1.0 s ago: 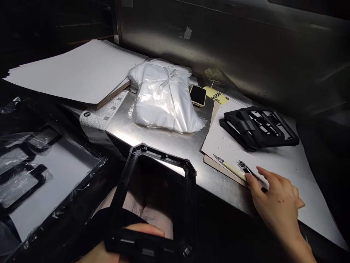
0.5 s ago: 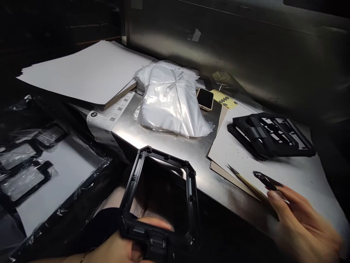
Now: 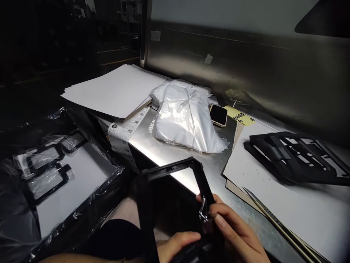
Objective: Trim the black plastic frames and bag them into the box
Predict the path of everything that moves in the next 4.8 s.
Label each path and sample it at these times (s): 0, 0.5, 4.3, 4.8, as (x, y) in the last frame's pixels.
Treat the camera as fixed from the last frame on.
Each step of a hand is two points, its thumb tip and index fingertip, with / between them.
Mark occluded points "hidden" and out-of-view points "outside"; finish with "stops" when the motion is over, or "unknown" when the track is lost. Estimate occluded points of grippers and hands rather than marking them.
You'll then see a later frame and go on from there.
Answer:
black plastic frame: (176, 213) (172, 235) (172, 196) (155, 201)
small black cutting nippers: (205, 212) (225, 195) (238, 201) (238, 201)
left hand: outside/(196, 236) (143, 230)/(155, 222) (147, 179)/(150, 194) unknown
right hand: (214, 214)/(208, 224) (231, 199)/(220, 202) (202, 215)/(187, 217) (187, 124)/(186, 123)

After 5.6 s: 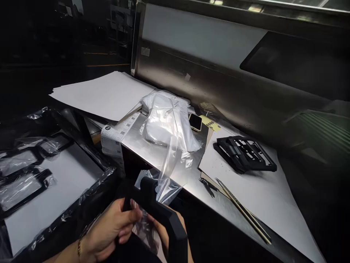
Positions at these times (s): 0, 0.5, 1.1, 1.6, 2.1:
black plastic frame: (155, 223) (124, 233) (131, 254) (122, 258) (142, 229)
clear plastic bag: (161, 190) (161, 206) (157, 210) (142, 225) (145, 212)
left hand: (145, 206)/(135, 214) (105, 206)/(114, 204) (129, 217)/(128, 229) (125, 216)/(124, 227) (131, 200)/(128, 213)
right hand: (147, 214)/(147, 223) (167, 209)/(165, 219) (152, 257)/(151, 258) outside (161, 213)/(158, 219)

